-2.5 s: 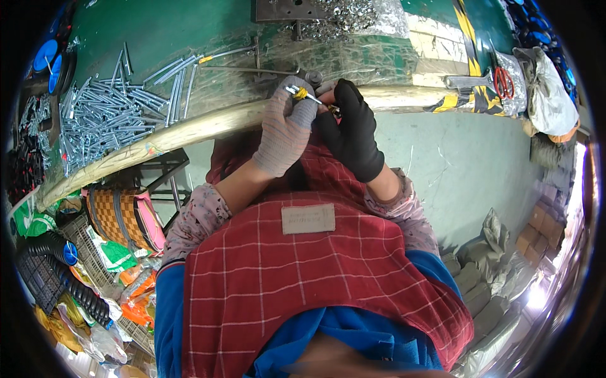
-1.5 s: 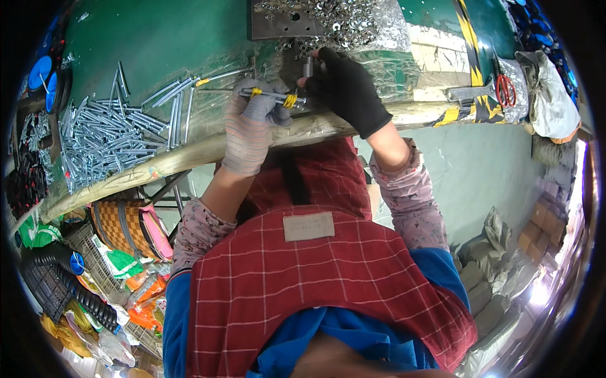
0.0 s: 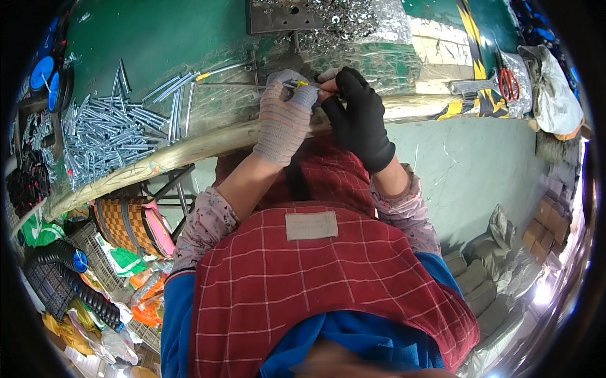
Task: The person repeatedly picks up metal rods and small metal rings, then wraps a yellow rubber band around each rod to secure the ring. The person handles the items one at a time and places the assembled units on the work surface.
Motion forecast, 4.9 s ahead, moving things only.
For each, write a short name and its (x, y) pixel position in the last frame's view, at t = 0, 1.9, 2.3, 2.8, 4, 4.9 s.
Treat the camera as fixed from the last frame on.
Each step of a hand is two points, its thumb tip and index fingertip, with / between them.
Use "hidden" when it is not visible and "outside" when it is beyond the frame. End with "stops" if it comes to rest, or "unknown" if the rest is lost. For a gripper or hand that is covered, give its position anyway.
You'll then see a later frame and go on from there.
bundle of metal rods with yellow bands: (311, 86) (306, 73) (305, 79) (310, 76) (310, 68) (333, 75)
yellow rubber band: (301, 84) (299, 74) (296, 80) (300, 74) (300, 68) (326, 67)
left hand: (303, 91)/(303, 93) (313, 75)/(307, 76) (316, 79)/(314, 71) (318, 78)/(311, 65) (315, 71)/(314, 66) (328, 86)/(331, 79)
right hand: (323, 96)/(325, 89) (316, 87)/(313, 71) (323, 89)/(314, 77) (326, 88)/(323, 78) (329, 73)/(323, 60) (339, 81)/(334, 69)

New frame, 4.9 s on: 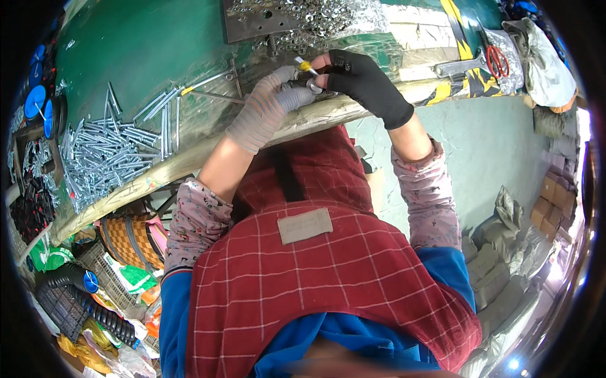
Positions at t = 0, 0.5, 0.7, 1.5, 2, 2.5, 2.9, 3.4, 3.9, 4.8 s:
bundle of metal rods with yellow bands: (313, 73) (336, 73) (332, 75) (323, 87) (323, 83) (324, 84) (325, 81) (322, 73) (325, 75) (318, 63)
short metal cylinder: (314, 87) (317, 81) (319, 84) (321, 81) (322, 76) (321, 79) (321, 78) (319, 72) (323, 77) (324, 80)
yellow rubber band: (305, 66) (328, 61) (323, 67) (308, 82) (307, 78) (307, 78) (309, 80) (306, 76) (312, 79) hidden
left hand: (309, 85)/(312, 78) (320, 92)/(315, 76) (318, 93)/(316, 75) (317, 91)/(319, 73) (317, 87)/(320, 73) (318, 88)/(317, 75) (322, 86)/(319, 74) (318, 83)/(313, 69) (320, 92)/(318, 68) (317, 83)/(311, 66)
right hand: (319, 79)/(314, 67) (341, 70)/(331, 68) (338, 81)/(332, 75) (330, 95)/(335, 88) (330, 90)/(331, 81) (328, 92)/(331, 85) (328, 84)/(336, 78) (327, 75)/(332, 68) (333, 79)/(333, 70) (314, 62)/(315, 56)

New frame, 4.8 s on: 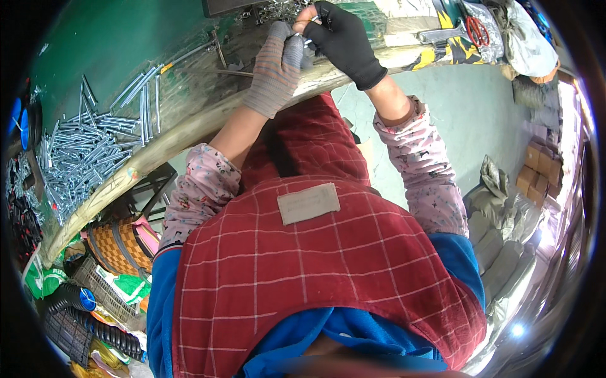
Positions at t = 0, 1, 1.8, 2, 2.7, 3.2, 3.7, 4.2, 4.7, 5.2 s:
bundle of metal rods with yellow bands: (302, 29) (309, 38) (307, 39) (306, 35) (307, 35) (311, 46) (326, 53) (311, 49) (324, 46) (317, 40)
left hand: (301, 50)/(294, 34) (307, 45)/(304, 39) (296, 52)/(299, 35) (291, 51)/(296, 32) (314, 45)/(305, 31) (297, 59)/(295, 41) (310, 56)/(298, 55) (299, 63)/(288, 48) (311, 54)/(304, 43) (288, 48)/(284, 41)
right hand: (299, 28)/(299, 22) (312, 29)/(311, 26) (308, 30)/(313, 30) (309, 29)/(310, 28) (311, 27)/(303, 22) (309, 27)/(313, 21) (322, 51)/(334, 40) (316, 63)/(314, 38) (330, 51)/(321, 28) (318, 45)/(310, 25)

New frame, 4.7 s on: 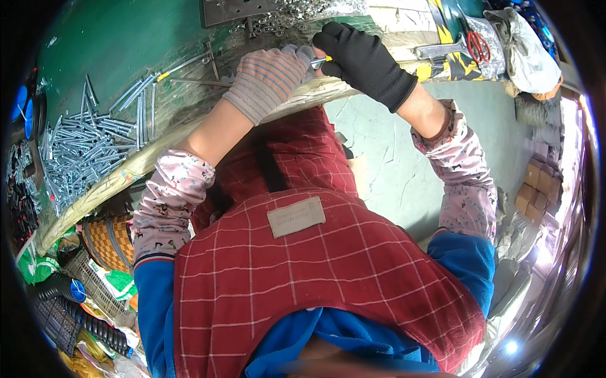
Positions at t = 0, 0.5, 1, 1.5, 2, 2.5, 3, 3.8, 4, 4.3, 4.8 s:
bundle of metal rods with yellow bands: (317, 61) (310, 55) (304, 58) (305, 53) (304, 46) (300, 49) (298, 34) (294, 33) (293, 32) (293, 26) hidden
yellow rubber band: (328, 59) (322, 52) hidden hidden hidden hidden (308, 34) hidden hidden hidden hidden
left hand: (304, 69)/(298, 57) (282, 62)/(279, 55) (281, 61)/(275, 59) (280, 59)/(273, 59) (281, 54)/(277, 52) (274, 53)/(268, 52) (272, 50)/(269, 44) (285, 37)/(273, 27) (283, 34)/(272, 25) (275, 36)/(266, 33) (272, 31)/(268, 24)
right hand: (322, 66)/(314, 43) (311, 60)/(303, 40) (311, 60)/(301, 48) (312, 64)/(309, 56) (305, 56)/(302, 43) (310, 60)/(305, 40) (306, 44)/(299, 29) (293, 50)/(292, 28) (293, 50)/(290, 26) (300, 36)/(295, 21) (305, 25)/(302, 20)

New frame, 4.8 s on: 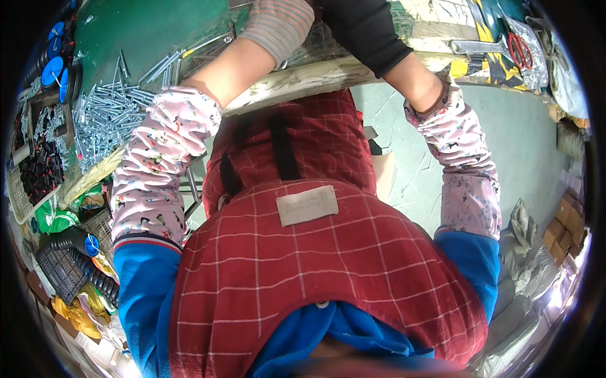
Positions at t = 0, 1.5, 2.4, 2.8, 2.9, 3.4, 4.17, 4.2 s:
yellow rubber band: hidden (328, 18) (330, 4) (335, 10) (336, 11) (336, 12) (343, 17) (344, 16)
left hand: (296, 13)/(294, 6) (310, 28)/outside (314, 22)/outside (316, 19)/outside (317, 19)/outside (321, 24)/outside (325, 29)/outside (326, 29)/outside
right hand: (326, 6)/(323, 1) (325, 34)/(323, 25) (329, 21)/(330, 9) (337, 21)/(340, 7) (337, 22)/(342, 7) (335, 26)/(345, 8) (332, 22)/(338, 7) (333, 21)/(339, 5)

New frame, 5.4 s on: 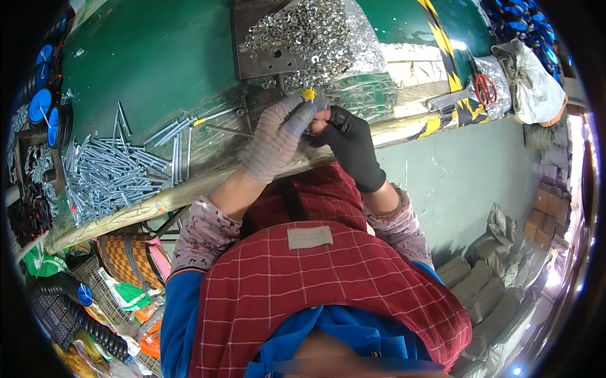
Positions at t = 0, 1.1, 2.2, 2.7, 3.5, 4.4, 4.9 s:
bundle of metal rods with yellow bands: (311, 110) (304, 124) (304, 124) (302, 122) (281, 110) stops
yellow rubber band: (309, 94) (309, 119) (311, 117) (307, 115) (337, 86) (336, 92) (336, 92)
left hand: (315, 118)/(319, 106) (300, 134)/(300, 118) (297, 141)/(305, 125) (292, 139)/(294, 123) (277, 105)/(291, 98) (282, 112)/(290, 102) (281, 113)/(289, 104)
right hand: (318, 123)/(314, 120) (323, 122)/(314, 109) (322, 119)/(322, 114) (320, 118)/(321, 112) (345, 96)/(347, 87) (301, 125)/(304, 116) (302, 125)/(307, 116)

